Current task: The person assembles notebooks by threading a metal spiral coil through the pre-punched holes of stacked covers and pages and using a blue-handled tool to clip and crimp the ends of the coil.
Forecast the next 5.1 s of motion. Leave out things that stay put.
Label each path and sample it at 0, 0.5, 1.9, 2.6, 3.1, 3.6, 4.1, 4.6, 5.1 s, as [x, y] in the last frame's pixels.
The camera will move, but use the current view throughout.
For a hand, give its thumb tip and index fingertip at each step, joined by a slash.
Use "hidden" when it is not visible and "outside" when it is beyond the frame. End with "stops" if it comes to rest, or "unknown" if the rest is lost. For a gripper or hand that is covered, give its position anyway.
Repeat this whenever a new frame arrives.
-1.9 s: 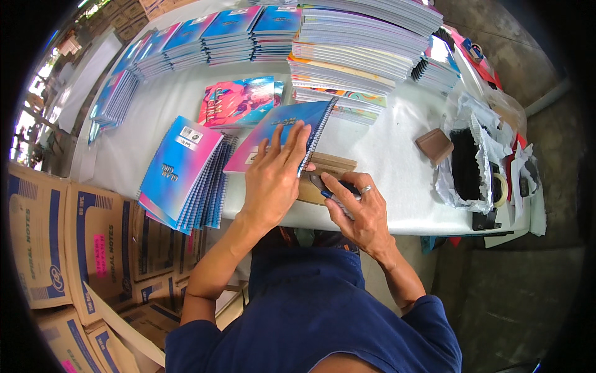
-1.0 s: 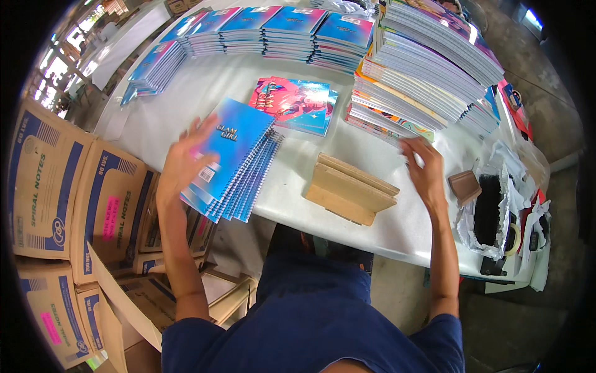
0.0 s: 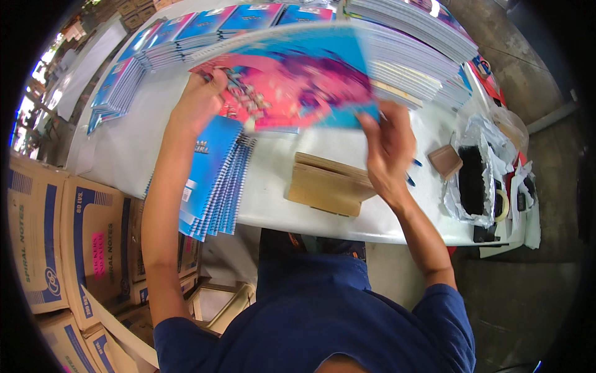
blue and pink notebook: [284, 82] [368, 167] [350, 172] [323, 164] [316, 169] [327, 165] [329, 166] [337, 173] [334, 170]
brown rubbing pad: [445, 160] [445, 160] [445, 160] [445, 160] [445, 160] [435, 161] [413, 171] [396, 166] [361, 157]
metal spiral coil: hidden hidden hidden [415, 188] [421, 215] [425, 210] [413, 197] [420, 189] [392, 179]
left hand: [227, 74]/[232, 55] [331, 161]/[340, 129] [274, 135]/[245, 93] [385, 185]/[397, 157] [385, 203]/[401, 174] [384, 196]/[408, 142] [375, 187]/[400, 126] [358, 181]/[375, 117] [339, 175]/[352, 110]
right hand: [356, 117]/[362, 107] [385, 196]/[391, 177] [471, 155]/[471, 152] [407, 189]/[404, 179] [412, 189]/[409, 187] [441, 171]/[424, 155] [419, 179]/[397, 164] [422, 174]/[394, 157] [387, 161]/[362, 146]

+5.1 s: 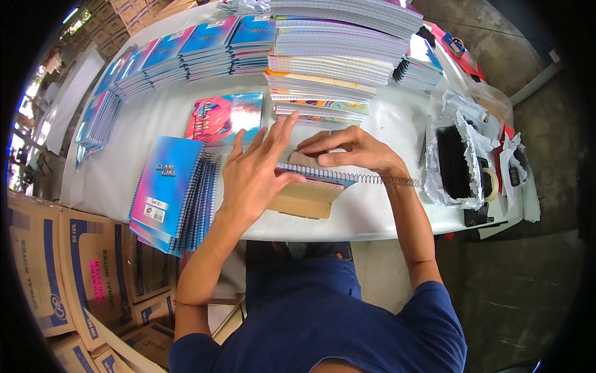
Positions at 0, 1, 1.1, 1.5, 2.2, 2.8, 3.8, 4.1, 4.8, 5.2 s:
blue and pink notebook: [293, 175] [296, 171] [300, 172] [303, 173] [289, 174] [285, 154] [157, 138] [165, 188] [172, 185] [172, 187]
blue-handled pliers: [374, 157] [374, 157] [374, 157] [374, 157] [369, 150] [338, 215] [379, 156] stops
brown rubbing pad: [309, 159] [292, 138] [281, 149] [299, 142] [420, 151] stops
metal spiral coil: [349, 176] [310, 168] [304, 168] [308, 168] [324, 194] [326, 164] hidden hidden hidden hidden
left hand: [297, 180]/[293, 113] [272, 167]/[221, 116] [275, 167]/[224, 116] [268, 167]/[249, 122] [306, 218]/[319, 177] [312, 193]/[323, 159] [99, 170]/[108, 137] [103, 234]/[96, 221] [119, 225]/[100, 224] [158, 172]/[153, 151]
right hand: [338, 159]/[315, 147] [304, 147]/[285, 141] [304, 149]/[286, 142] [312, 149]/[303, 137] [367, 164]/[370, 146] [337, 227]/[334, 205] [198, 166]/[185, 131] [179, 233]/[170, 212] [185, 162]/[201, 146] [190, 213]/[213, 211]

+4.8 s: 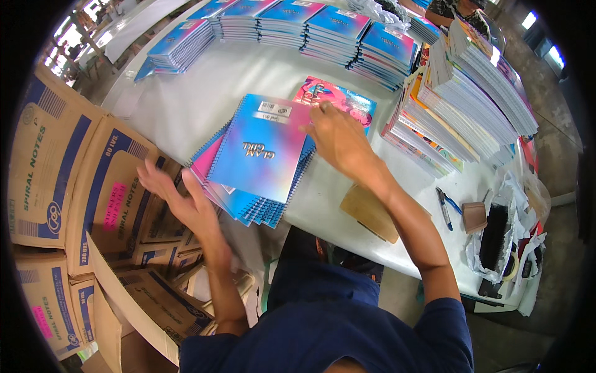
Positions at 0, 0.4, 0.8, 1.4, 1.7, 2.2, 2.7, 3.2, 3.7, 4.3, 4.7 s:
blue and pink notebook: [261, 147] [255, 149] [241, 155] [248, 158] [259, 154] stops
blue and pink notebook: [340, 101] [340, 101] [340, 101] [340, 101] [327, 109] [331, 81] [447, 192] [397, 195] [397, 196] [397, 196] [379, 188]
left hand: [186, 164]/[157, 152] [246, 126]/[243, 102] [223, 132]/[226, 105] [229, 114]/[224, 98] [254, 107]/[242, 68] [271, 70]/[256, 56] [418, 167]/[436, 137] [380, 191]/[367, 135] [348, 159]/[325, 116] [359, 161]/[348, 113] [430, 225]/[450, 197]
right hand: [293, 132]/[311, 124] [274, 186]/[294, 192] [288, 138]/[297, 151] [321, 131]/[319, 125] [347, 98]/[347, 92] [363, 69]/[354, 45] [448, 228]/[455, 212] [405, 235]/[413, 211] [483, 208]/[484, 207] [497, 204]/[497, 200] [451, 227]/[457, 217]

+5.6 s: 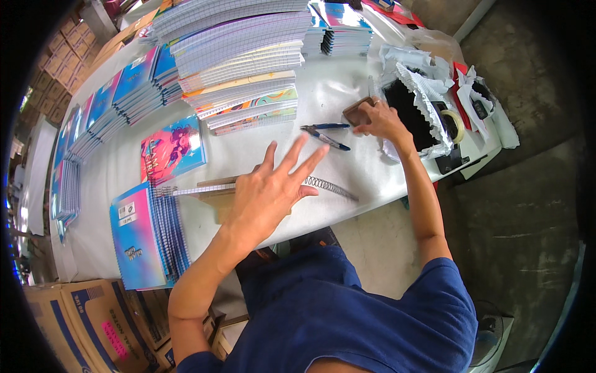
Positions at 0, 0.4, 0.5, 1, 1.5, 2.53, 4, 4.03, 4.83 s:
blue and pink notebook: [228, 187] [227, 186] [228, 186] [231, 186] [241, 187] [227, 185] [248, 177] [249, 177] [231, 164]
brown rubbing pad: [359, 113] [298, 162] [297, 152] [295, 149] [275, 148] [229, 171] [260, 137] [283, 128] [364, 123]
metal spiral coil: [326, 186] [323, 178] [324, 179] [318, 166] [304, 169] [276, 179] [245, 174] [246, 174] [268, 170]
left hand: [310, 189]/[316, 145] [296, 184]/[276, 120] [296, 185]/[271, 117] [288, 182]/[255, 115] [263, 185]/[224, 124] [224, 189]/[182, 139] [199, 186]/[185, 153] [199, 186]/[195, 153] [269, 208]/[255, 174]
right hand: [356, 127]/[358, 110] [327, 156]/[305, 150] [317, 158]/[298, 152] [320, 154]/[295, 152] [292, 156]/[271, 154] [242, 165]/[235, 157] [276, 149]/[267, 135] [297, 141]/[288, 126] [329, 152]/[323, 133]

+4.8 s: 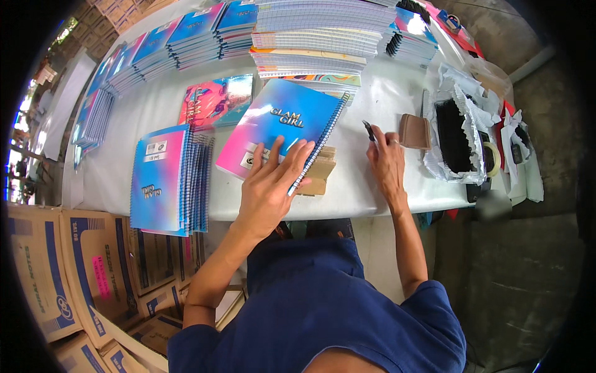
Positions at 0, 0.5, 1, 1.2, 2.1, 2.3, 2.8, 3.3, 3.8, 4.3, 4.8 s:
blue and pink notebook: [279, 129] [277, 128] [158, 118] [162, 179] [154, 179] stops
blue and pink notebook: [214, 102] [214, 102] [214, 102] [214, 102] [180, 80] [199, 119] [309, 142] [296, 153] [287, 148] stops
blue-handled pliers: [372, 134] [318, 195] [374, 129] [375, 130] stops
left hand: [309, 181]/[307, 143] [308, 175]/[306, 139] [152, 179]/[123, 146] [185, 234]/[171, 195] [143, 154]/[103, 149] [164, 141]/[151, 110] [264, 142]/[277, 105] [260, 163]/[235, 113] [246, 158]/[205, 123] [222, 156]/[190, 130] [218, 157]/[185, 129]
right hand: [374, 147]/[374, 127] [321, 211]/[314, 190] [379, 132]/[378, 121] [351, 105]/[344, 95] [204, 49]/[193, 46] [238, 84]/[216, 48] [356, 156]/[352, 144] [333, 177]/[338, 153] [434, 110]/[434, 109] [431, 110]/[431, 111] [435, 106]/[437, 106]

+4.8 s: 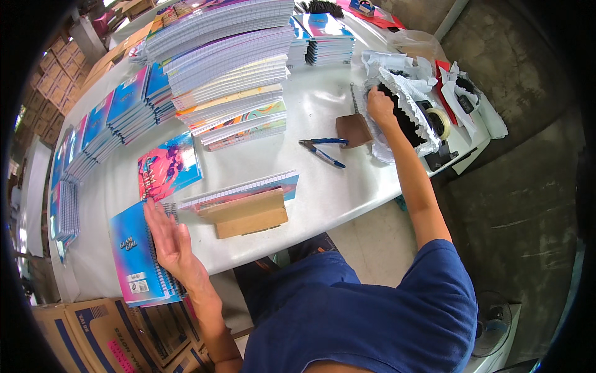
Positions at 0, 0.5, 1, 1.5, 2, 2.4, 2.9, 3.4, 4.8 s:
brown rubbing pad: [353, 130] [353, 130] [353, 130] [353, 130] [353, 130] [353, 130] [353, 130] [353, 130] [289, 161]
metal spiral coil: hidden [327, 156] [318, 165] [322, 162] [319, 173] [331, 170] [335, 182] [320, 181] [324, 168]
left hand: [181, 222]/[145, 204] [292, 183]/[284, 149] [291, 182]/[286, 151] [291, 183]/[287, 153] [292, 192]/[291, 158] [291, 188]/[288, 159] [297, 182]/[291, 155] [299, 183]/[294, 151] [285, 189]/[260, 127]
right hand: [370, 97]/[373, 96] [320, 163]/[315, 152] [316, 168]/[310, 160] [313, 174]/[311, 163] [315, 178]/[307, 171] [308, 185]/[302, 173] [304, 187]/[301, 176] [304, 186]/[305, 176] [315, 164]/[295, 161]

